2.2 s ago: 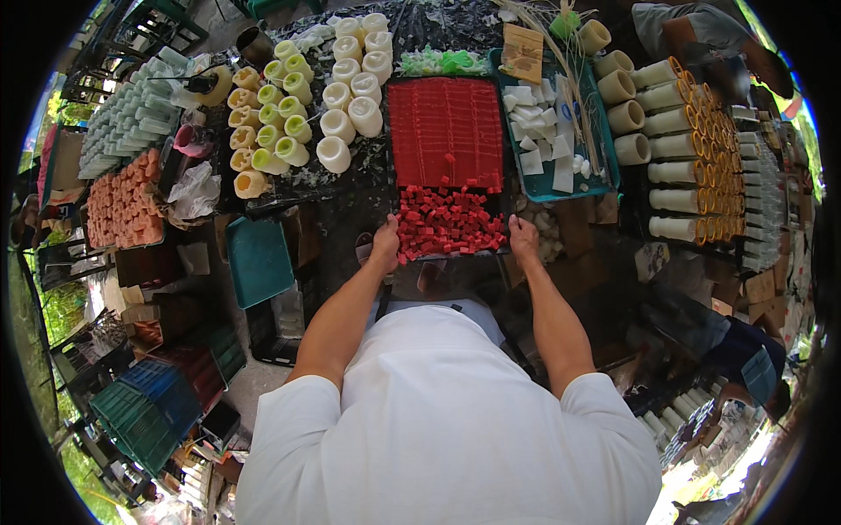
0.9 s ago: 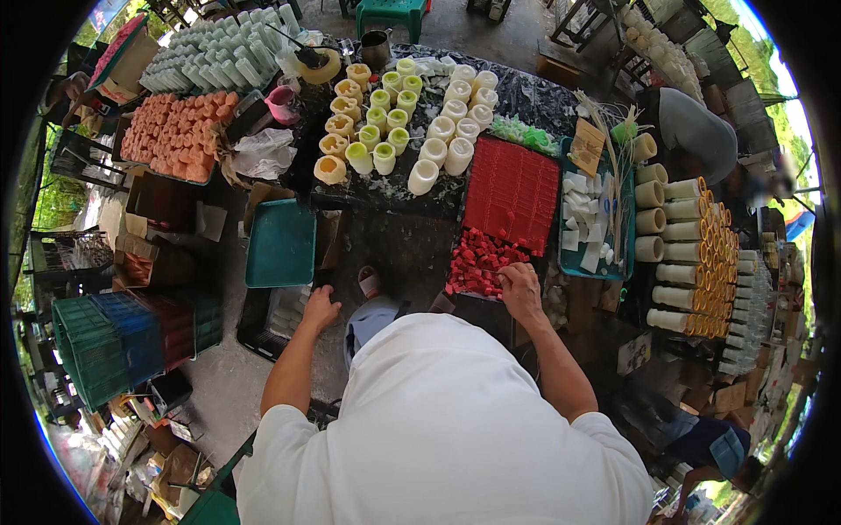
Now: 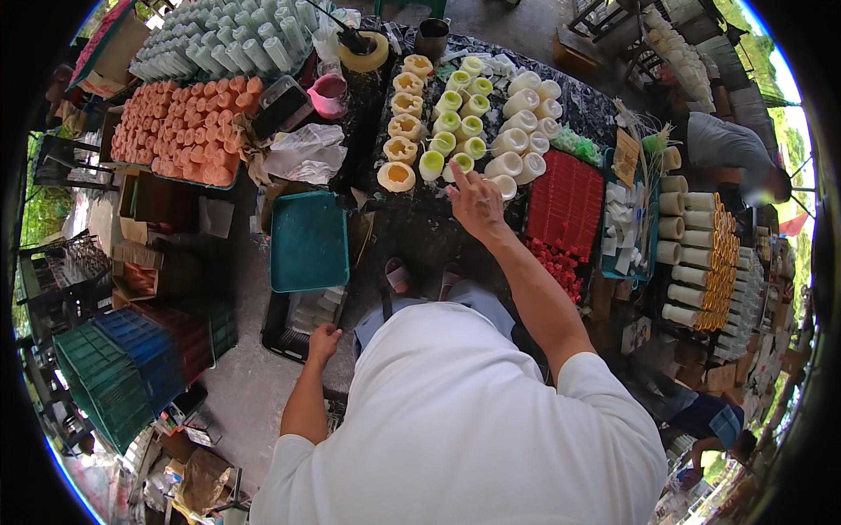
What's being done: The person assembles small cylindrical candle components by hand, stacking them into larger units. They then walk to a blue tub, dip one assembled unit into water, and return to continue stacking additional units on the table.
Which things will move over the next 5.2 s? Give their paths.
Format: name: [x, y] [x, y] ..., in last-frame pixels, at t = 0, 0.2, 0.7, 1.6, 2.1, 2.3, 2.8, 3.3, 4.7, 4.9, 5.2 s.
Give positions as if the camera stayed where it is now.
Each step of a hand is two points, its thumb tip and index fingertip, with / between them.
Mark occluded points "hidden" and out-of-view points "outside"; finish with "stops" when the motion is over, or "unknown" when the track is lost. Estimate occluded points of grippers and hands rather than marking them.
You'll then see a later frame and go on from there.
white flexible candle mold: [431, 165] [431, 165] [431, 165] [426, 169] [440, 193] [445, 202] [436, 203] [438, 205] [437, 201] stops
white candle with green base: [431, 161] [431, 161] [431, 161] [426, 163] [443, 190] [447, 199] [441, 202] [442, 205] [439, 199] stops
left hand: [340, 331]/[332, 328] [339, 339]/[331, 336] [343, 309]/[333, 305] [388, 182]/[380, 169] [430, 202]/[430, 191] [440, 201]/[439, 193] [432, 201]/[434, 194] [434, 201]/[436, 195] [426, 200]/[432, 196] [427, 198]/[432, 196] [433, 200]/[436, 188]
right hand: [454, 191]/[457, 161] [437, 191]/[437, 161] [439, 188]/[443, 185] [420, 181]/[436, 160] [434, 199]/[454, 185] [438, 204]/[456, 192] [432, 211]/[450, 197] [433, 214]/[450, 205] [438, 212]/[452, 198] stops

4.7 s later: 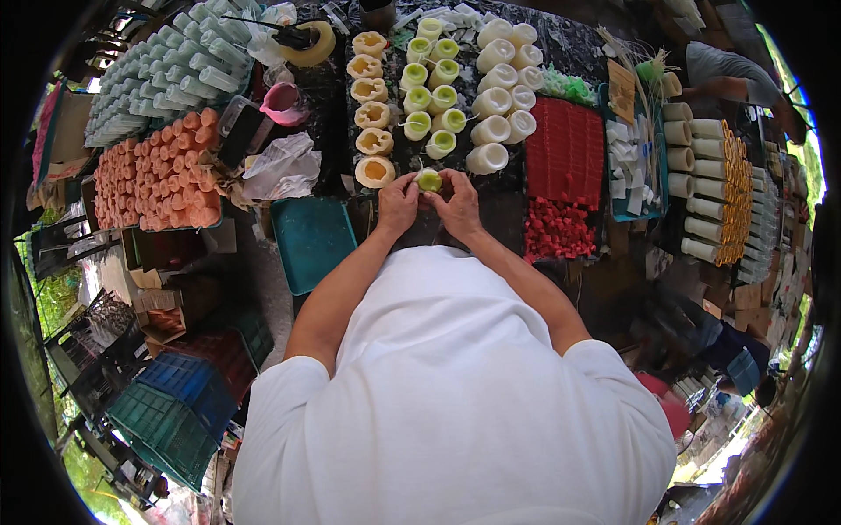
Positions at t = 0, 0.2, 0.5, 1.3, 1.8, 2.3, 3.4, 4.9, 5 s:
left hand: [416, 182]/[421, 175] [416, 180]/[421, 175] [423, 181]/[424, 166] [431, 192]/[423, 164] [431, 192]/[424, 165] [430, 195]/[423, 167] [427, 198]/[427, 169] [407, 184]/[409, 181] [401, 182]/[403, 180]
right hand: [430, 194]/[442, 176] [430, 193]/[442, 178] [433, 190]/[443, 177] [440, 185]/[442, 177] [443, 181]/[442, 176] [443, 179]/[443, 175] [441, 172]/[439, 174] stops

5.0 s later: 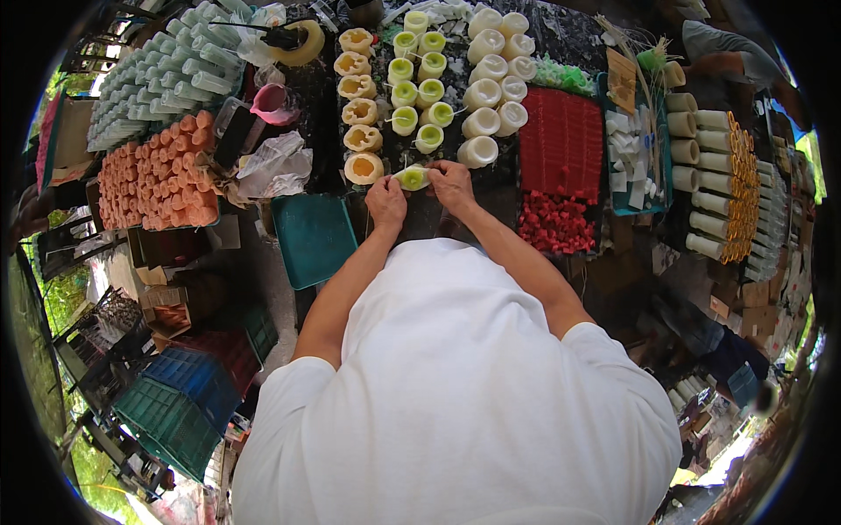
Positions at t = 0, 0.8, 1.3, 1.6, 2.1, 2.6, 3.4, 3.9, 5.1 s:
white flexible candle mold: [413, 179] [426, 183] [436, 173] [442, 188] [446, 198] [440, 199] [448, 196] [447, 199] [427, 212]
white candle with green base: [413, 177] [432, 185] [431, 138] [433, 150] [444, 157] [435, 161] [439, 155] [436, 161] [408, 183]
left hand: [392, 178]/[395, 176] [408, 183]/[413, 180] [433, 188]/[420, 145] [439, 231]/[417, 163] [444, 242]/[427, 183] [444, 234]/[424, 173] [449, 229]/[433, 187] [449, 226]/[429, 197] [424, 230]/[412, 218]
right hand: [429, 169]/[425, 168] [439, 172]/[434, 172] [453, 166]/[445, 135] [442, 233]/[448, 152] [439, 244]/[455, 181] [439, 241]/[459, 189] [439, 227]/[463, 170] [441, 227]/[465, 195] [435, 217]/[433, 194]

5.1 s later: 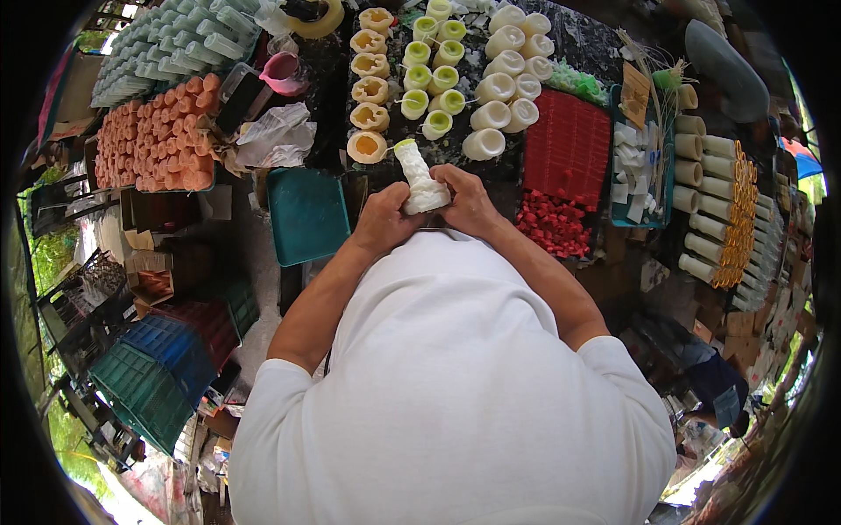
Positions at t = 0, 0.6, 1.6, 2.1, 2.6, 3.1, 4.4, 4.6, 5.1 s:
white flexible candle mold: [427, 197] [439, 186] [468, 179] [441, 171] [435, 168] [428, 160] [423, 179] [435, 165] [437, 163]
white candle with green base: [413, 163] [410, 151] [273, 159] [268, 136] [268, 128] stops
left hand: [421, 215]/[411, 202] [403, 134]/[413, 136] [288, 147]/[280, 152] [276, 151]/[277, 127] [277, 147]/[269, 126] [357, 170]/[351, 151] [401, 161]/[419, 160] [409, 170]/[418, 164] [419, 174]/[420, 153]
right hand: [435, 203]/[435, 179] [444, 188]/[446, 171] [473, 183]/[465, 155] [444, 177]/[439, 149] [441, 174]/[436, 147] [436, 163]/[429, 144] [437, 172]/[427, 167] [447, 162]/[439, 153] [448, 171]/[446, 151]

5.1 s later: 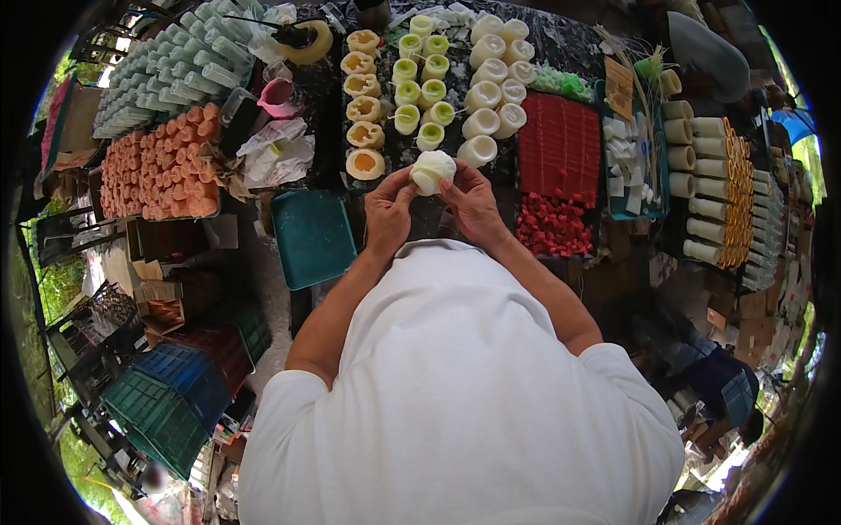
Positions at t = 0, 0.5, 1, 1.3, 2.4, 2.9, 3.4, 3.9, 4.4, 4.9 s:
white flexible candle mold: [432, 172] [438, 171] [439, 186] [440, 209] [474, 166] [459, 171] [448, 170] [419, 136] [399, 121] [414, 163]
left hand: [417, 184]/[415, 165] [409, 160]/[414, 155] [403, 185]/[406, 179] [439, 237]/[446, 196] [391, 188]/[393, 167] [400, 136]/[464, 135] [469, 187]/[464, 136] [438, 136]/[415, 99] [440, 136]/[400, 93] [438, 169]/[410, 125]
right hand: [443, 179]/[440, 160] [454, 172]/[444, 165] [458, 193]/[458, 178] [448, 202]/[444, 191] [501, 179]/[514, 141] [485, 153]/[468, 146] [479, 146]/[447, 150] [425, 202]/[429, 157] [572, 121]/[505, 97] [530, 153]/[515, 174]

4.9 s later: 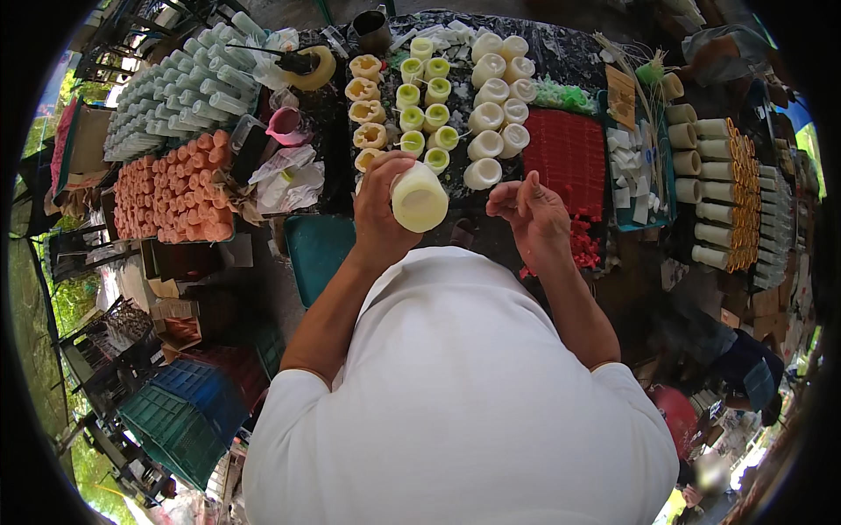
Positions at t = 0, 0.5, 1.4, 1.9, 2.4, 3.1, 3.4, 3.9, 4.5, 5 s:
white flexible candle mold: [418, 197] [439, 192] [428, 188] [442, 206] [442, 206] [416, 255] [371, 282] [335, 349] [331, 450] [308, 478]
left hand: [442, 200]/[412, 162] [438, 194]/[428, 157] [403, 162]/[418, 159] [440, 177]/[446, 181] [426, 157]/[428, 167] [410, 207]/[409, 216] [327, 262]/[361, 250] [335, 355]/[338, 354] [332, 465]/[334, 444] [316, 480]/[311, 482]
right hand: [531, 180]/[517, 203] [483, 203]/[472, 183] [456, 169]/[446, 177] [455, 176]/[447, 184] [448, 202]/[438, 192] [431, 265]/[413, 257] [379, 277]/[367, 275] [334, 343]/[330, 334] [324, 452]/[318, 444] [290, 474]/[300, 468]

